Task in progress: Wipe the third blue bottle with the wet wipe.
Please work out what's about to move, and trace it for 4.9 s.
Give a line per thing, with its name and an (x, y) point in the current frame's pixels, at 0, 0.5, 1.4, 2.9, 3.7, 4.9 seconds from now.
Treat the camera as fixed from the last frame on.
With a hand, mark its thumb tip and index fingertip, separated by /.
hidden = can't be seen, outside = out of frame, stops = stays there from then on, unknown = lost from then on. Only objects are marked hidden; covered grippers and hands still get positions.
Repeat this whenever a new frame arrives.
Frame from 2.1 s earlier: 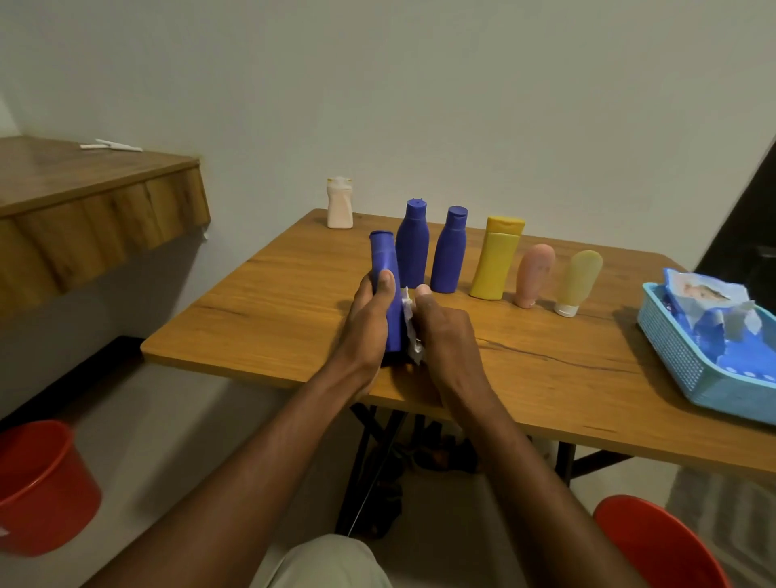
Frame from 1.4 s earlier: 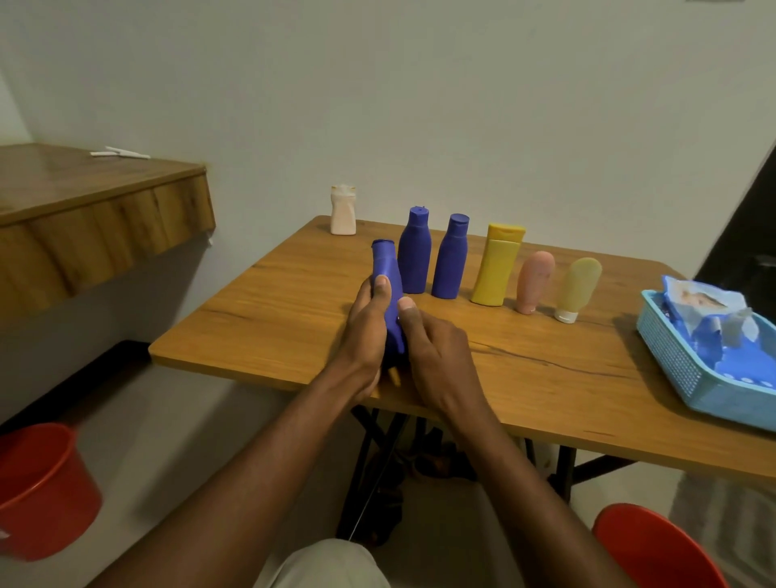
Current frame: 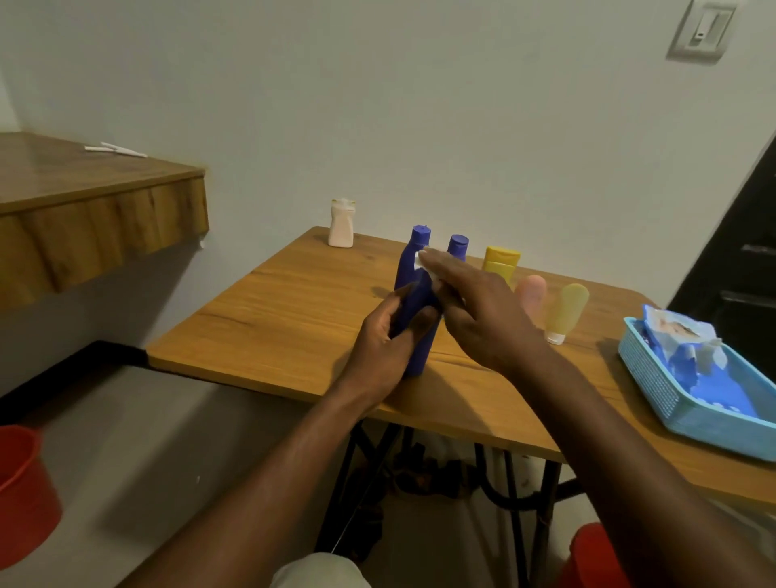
tall blue bottle: (418, 318) (422, 322) (424, 324) (425, 320) (417, 316) (391, 305)
white wet wipe: (420, 259) (433, 273) (452, 289) (441, 349) (443, 314) (432, 346)
left hand: (433, 306)/(432, 287) (436, 308)/(436, 285) (440, 310)/(437, 282) (432, 309)/(432, 286) (440, 326)/(427, 300) (416, 301)/(377, 281)
right hand: (437, 293)/(420, 256) (443, 288)/(425, 254) (461, 275)/(444, 264) (445, 330)/(429, 348) (444, 326)/(432, 308) (438, 352)/(440, 338)

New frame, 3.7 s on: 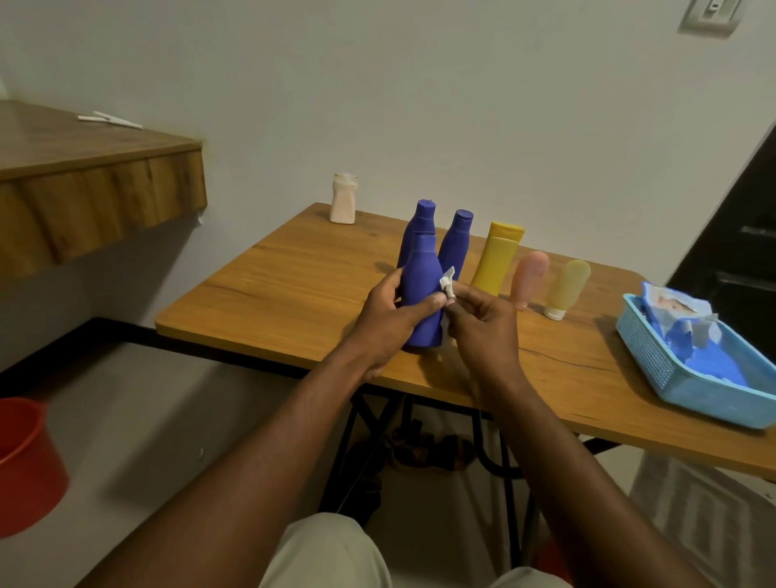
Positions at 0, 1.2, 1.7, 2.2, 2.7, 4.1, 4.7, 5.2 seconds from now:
tall blue bottle: (422, 289) (397, 277) (394, 277) (402, 278) (402, 279) (373, 232) stops
white wet wipe: (447, 286) (436, 318) (430, 318) (429, 307) (424, 300) (415, 277) (396, 260) (382, 222)
left hand: (444, 297)/(432, 273) (422, 273)/(382, 253) (423, 272)/(385, 252) (422, 270)/(395, 256) (412, 263)/(401, 260) (380, 229)/(374, 212) (378, 228)/(376, 211) (341, 201)/(345, 183)
right hand: (448, 297)/(437, 280) (442, 323)/(445, 310) (443, 312)/(437, 302) (437, 310)/(433, 301) (428, 321)/(420, 297) (431, 258)/(426, 253) (408, 246)/(405, 241) (398, 206)/(394, 198)

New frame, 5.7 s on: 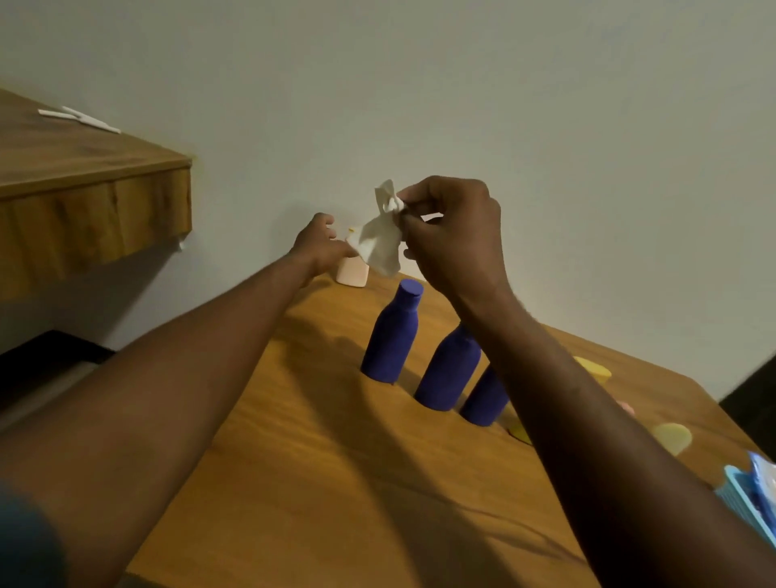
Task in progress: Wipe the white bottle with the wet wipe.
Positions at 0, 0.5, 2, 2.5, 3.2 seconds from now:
white wet wipe: (381, 233) (375, 239) (495, 553) outside outside
white bottle with yellow rim: (353, 259) (353, 261) outside outside outside
left hand: (357, 249)/(336, 226) (361, 258)/(356, 251) (494, 563)/(506, 547) outside outside
right hand: (406, 211)/(395, 206) (403, 221)/(389, 212) outside/(505, 552) outside/(593, 569) outside

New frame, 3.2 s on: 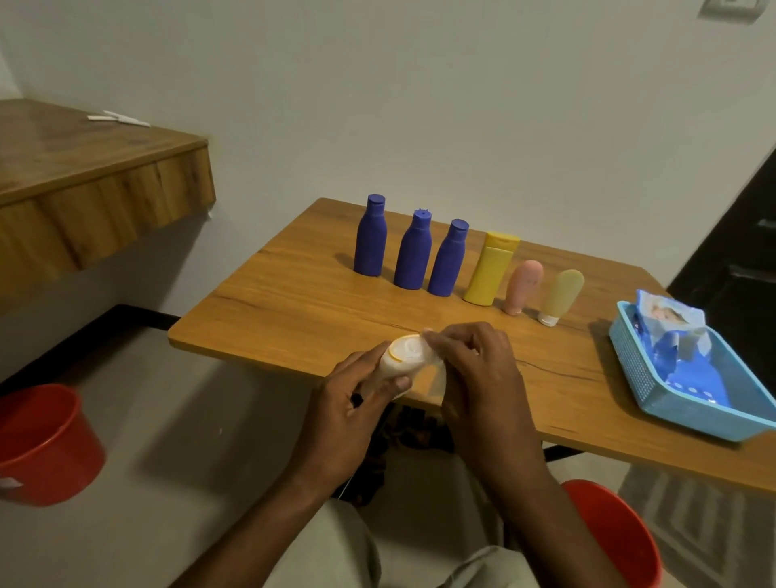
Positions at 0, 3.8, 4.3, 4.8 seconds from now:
white wet wipe: (432, 370) (437, 365) (433, 393) (433, 410)
white bottle with yellow rim: (401, 363) (400, 387) (393, 402) (390, 412)
left hand: (401, 375)/(398, 341) (407, 359)/(427, 352) (406, 357)/(424, 371) (403, 361)/(411, 371)
right hand: (443, 376)/(429, 332) (446, 365)/(419, 330) (452, 377)/(421, 347) (450, 393)/(417, 361)

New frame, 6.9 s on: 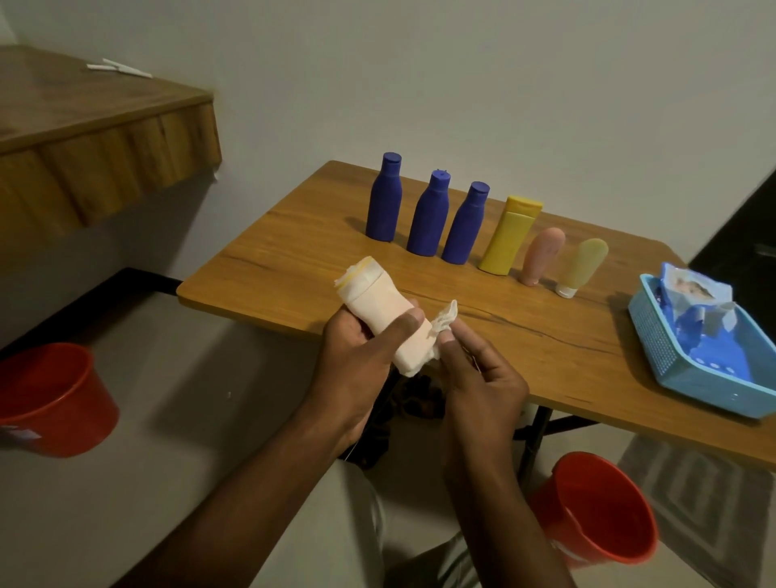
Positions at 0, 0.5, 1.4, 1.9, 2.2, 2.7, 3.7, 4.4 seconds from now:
white wet wipe: (443, 327) (426, 341) (414, 350) (403, 366) (405, 363) (424, 310) (426, 303) (440, 350)
white bottle with yellow rim: (387, 315) (380, 299) (377, 298) (381, 298) (381, 297) (398, 308) (409, 324) (417, 323)
left hand: (418, 319)/(409, 300) (407, 305)/(390, 280) (402, 308)/(388, 286) (406, 309)/(378, 281) (406, 308)/(379, 277) (417, 321)/(407, 285) (424, 333)/(418, 290) (413, 322)/(419, 293)
right hand: (445, 337)/(452, 317) (437, 329)/(440, 313) (426, 341)/(428, 318) (419, 356)/(421, 336) (430, 350)/(433, 332) (434, 325)/(429, 305) (446, 325)/(444, 288) (446, 327)/(442, 317)

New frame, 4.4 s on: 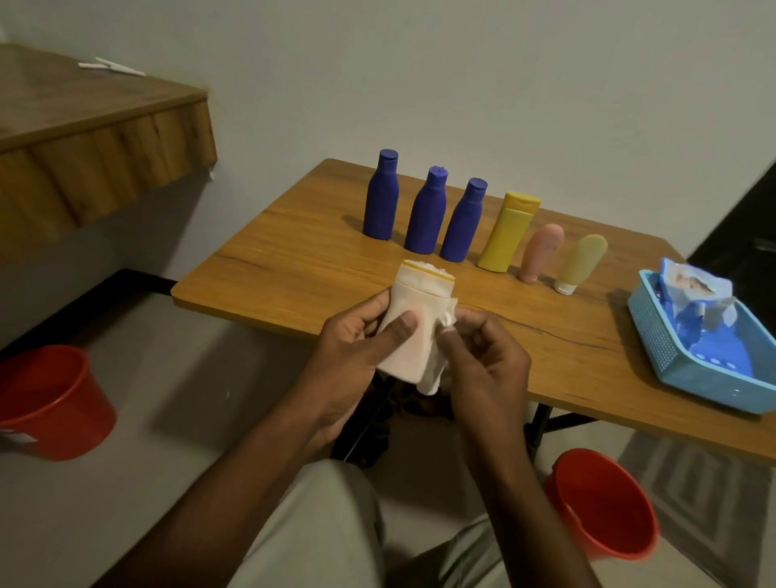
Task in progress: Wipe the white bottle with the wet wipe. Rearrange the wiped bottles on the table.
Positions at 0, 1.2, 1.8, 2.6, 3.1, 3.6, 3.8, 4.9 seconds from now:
white wet wipe: (439, 349) (400, 255) (378, 251) (399, 256) (465, 297) (543, 268) (576, 267) (499, 313)
white bottle with yellow rim: (415, 321) (353, 211) (342, 194) stops
left hand: (411, 321)/(417, 291) (373, 210)/(343, 178) (358, 189)/(330, 168) (342, 212)/(316, 178) (438, 293)/(451, 269) (539, 272)/(545, 248) (580, 261)/(580, 230) (601, 222)/(609, 206)
right hand: (445, 326)/(440, 315) (412, 240)/(406, 225) (389, 235)/(388, 227) (407, 238)/(404, 228) (470, 283)/(475, 267) (565, 262)/(558, 259) (598, 263)/(586, 255) (633, 227)/(619, 228)

